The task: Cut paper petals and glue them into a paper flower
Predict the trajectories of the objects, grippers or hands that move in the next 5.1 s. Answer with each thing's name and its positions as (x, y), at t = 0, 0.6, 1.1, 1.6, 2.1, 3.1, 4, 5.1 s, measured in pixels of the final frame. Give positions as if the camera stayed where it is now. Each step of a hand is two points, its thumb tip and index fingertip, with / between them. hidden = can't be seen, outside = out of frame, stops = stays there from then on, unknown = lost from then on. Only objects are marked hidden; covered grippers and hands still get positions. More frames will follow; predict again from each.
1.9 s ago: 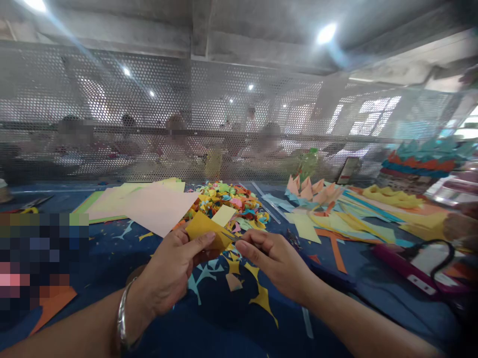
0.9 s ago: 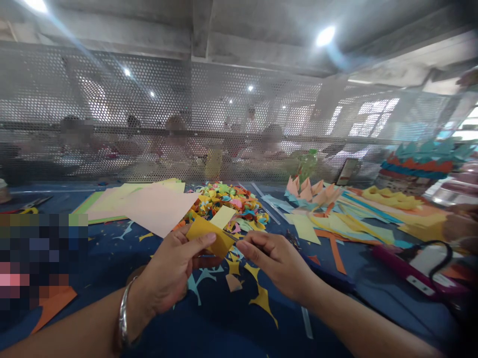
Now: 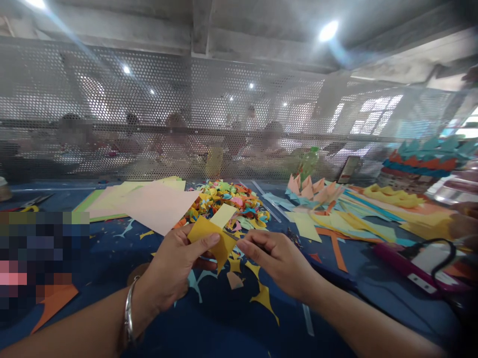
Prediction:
yellow paper sheet: (213, 239) (214, 241) (217, 243) (222, 245) (224, 250) (225, 254) (227, 259) (229, 262)
left hand: (225, 233)/(223, 234) (225, 236)/(225, 236) (225, 238)/(227, 238) (224, 236)/(224, 236) (225, 239)/(226, 236) (226, 243)/(227, 241) (230, 246)/(234, 248) (227, 240)/(231, 249)

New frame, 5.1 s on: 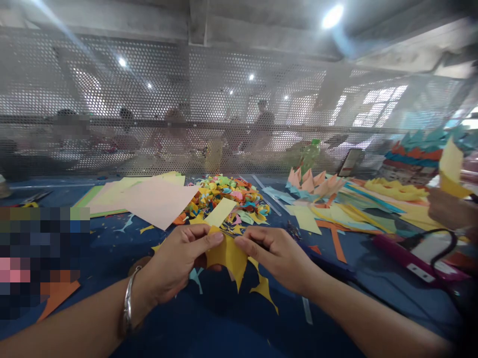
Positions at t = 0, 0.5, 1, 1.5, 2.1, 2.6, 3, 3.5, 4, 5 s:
yellow paper sheet: (228, 255) (229, 255) (230, 257) (229, 261) (231, 262) (232, 267) (234, 270) (234, 270) (230, 270) (229, 284)
left hand: (226, 233)/(230, 242) (227, 237)/(232, 244) (228, 236)/(230, 246) (228, 238)/(230, 248) (231, 242)/(233, 251) (231, 243)/(235, 255) (231, 246)/(239, 250) (232, 248)/(239, 254) (231, 245)/(238, 241) (227, 280)/(230, 254)
right hand: (238, 238)/(257, 258) (238, 240)/(258, 257) (237, 239)/(257, 258) (238, 240)/(256, 259) (236, 242)/(255, 260) (236, 244)/(253, 264) (236, 243)/(251, 265) (237, 243)/(253, 266) (238, 239)/(255, 259) (242, 230)/(252, 247)

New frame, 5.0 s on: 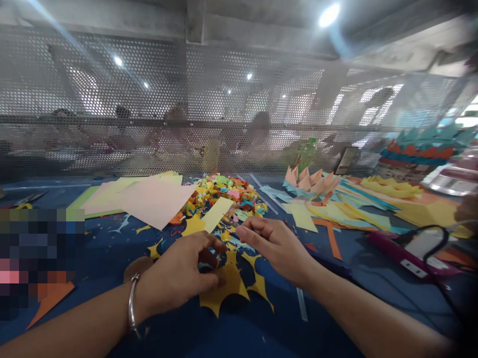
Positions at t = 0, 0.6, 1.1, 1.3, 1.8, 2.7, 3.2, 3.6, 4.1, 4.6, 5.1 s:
yellow paper sheet: (224, 283) (201, 266) (193, 228) (192, 227) (192, 219) stops
dark-handled scissors: (238, 235) (245, 243) (250, 252) (249, 254) (248, 254) hidden hidden hidden hidden hidden hidden
small yellow paper petal: hidden hidden hidden hidden hidden (218, 256) (222, 256) (224, 255) (226, 252) stops
left hand: (223, 279)/(226, 253) (202, 258)/(211, 242) (195, 218)/(192, 209) (190, 212)/(191, 203) (212, 226)/(203, 207) (228, 244)/(219, 229) (232, 249)/(224, 233) (229, 253)/(225, 233) stops
right hand: (237, 229)/(248, 246) (236, 245)/(254, 254) (243, 255)/(257, 257) (242, 258)/(258, 257) (247, 255)/(260, 258) (231, 250)/(225, 255) (230, 245)/(230, 244) (228, 246)/(231, 245) (227, 246)/(232, 244) (228, 245)/(233, 243) (228, 244)/(234, 236)

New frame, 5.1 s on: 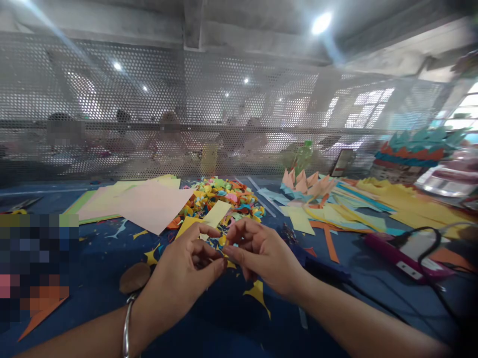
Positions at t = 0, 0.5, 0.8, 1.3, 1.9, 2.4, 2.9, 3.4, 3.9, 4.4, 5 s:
small yellow paper petal: (223, 256) (224, 255) (222, 256) (219, 253) (215, 250) (215, 253) (218, 252) (217, 259) hidden hidden hidden
thin blue stick: hidden hidden hidden hidden hidden hidden hidden hidden (243, 244) (244, 237) (242, 218)
left hand: (227, 261)/(220, 238) (225, 259)/(219, 237) (225, 258)/(218, 238) (213, 239)/(208, 228) (217, 246)/(211, 235) (216, 248)/(214, 239) (218, 248)/(214, 232) (221, 254)/(219, 246) (214, 242)/(209, 235) (219, 243)/(212, 238) (220, 243)/(215, 236)
right hand: (225, 249)/(231, 240) (226, 249)/(231, 241) (227, 246)/(233, 239) (226, 256)/(222, 253) (229, 259)/(224, 264) (227, 260)/(221, 268) (223, 249)/(224, 247) (227, 241)/(229, 247) (251, 243)/(253, 247) (255, 240)/(254, 241) (249, 214)/(253, 218)

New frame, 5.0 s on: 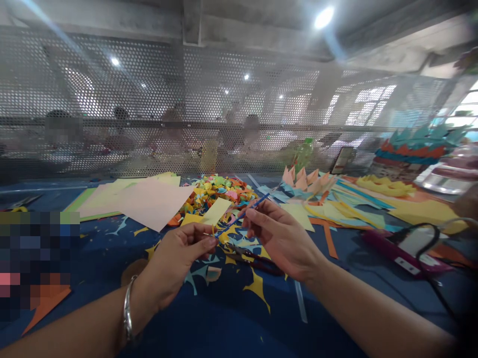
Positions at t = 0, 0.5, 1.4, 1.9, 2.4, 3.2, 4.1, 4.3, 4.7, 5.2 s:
thin blue stick: (243, 215) (237, 217) (236, 221) (241, 221) (241, 226) (244, 230) (247, 235) stops
left hand: (220, 240)/(215, 233) (228, 246)/(221, 236) (214, 227)/(218, 242) (221, 239)/(219, 251) (223, 247)/(217, 250) (225, 257)/(217, 249) (225, 254)/(216, 248) (223, 254)/(216, 247) (221, 246)/(215, 245) (221, 253)/(213, 244)
right hand: (249, 211)/(253, 215) (240, 215)/(242, 215) (237, 222)/(240, 221) (239, 223)/(242, 222) (236, 227)/(238, 227) (234, 233)/(237, 237) (234, 240)/(234, 243) (231, 240)/(237, 247) (233, 237)/(237, 245) (230, 243)/(234, 246)

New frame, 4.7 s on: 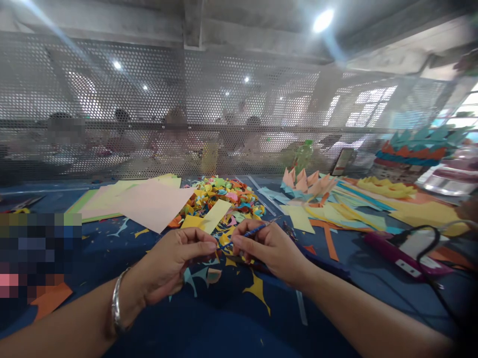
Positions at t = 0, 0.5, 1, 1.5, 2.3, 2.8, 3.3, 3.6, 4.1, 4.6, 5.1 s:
small yellow paper petal: (218, 250) (216, 250) (217, 250) (217, 249) (213, 245) (213, 245) (211, 242) (212, 238) stops
thin blue stick: (246, 236) (244, 238) (246, 238) (245, 236) (249, 231) (251, 228) (248, 224) (252, 221) (252, 223) stops
left hand: (221, 248)/(215, 247) (221, 254)/(213, 245) (222, 252)/(213, 244) (222, 250)/(213, 248) (217, 244)/(210, 243) (215, 246)/(210, 244) (213, 241)/(208, 242) (213, 234)/(208, 233) (216, 240)/(208, 225) (215, 241)/(208, 223) (221, 245)/(205, 221)
right hand: (232, 239)/(236, 246) (230, 244)/(234, 248) (230, 246)/(232, 247) (231, 242)/(232, 245) (238, 233)/(240, 240) (239, 228)/(242, 239) (244, 221)/(249, 237) (247, 218)/(252, 232) (246, 219)/(251, 234) (244, 222)/(249, 234) (243, 222)/(248, 236)

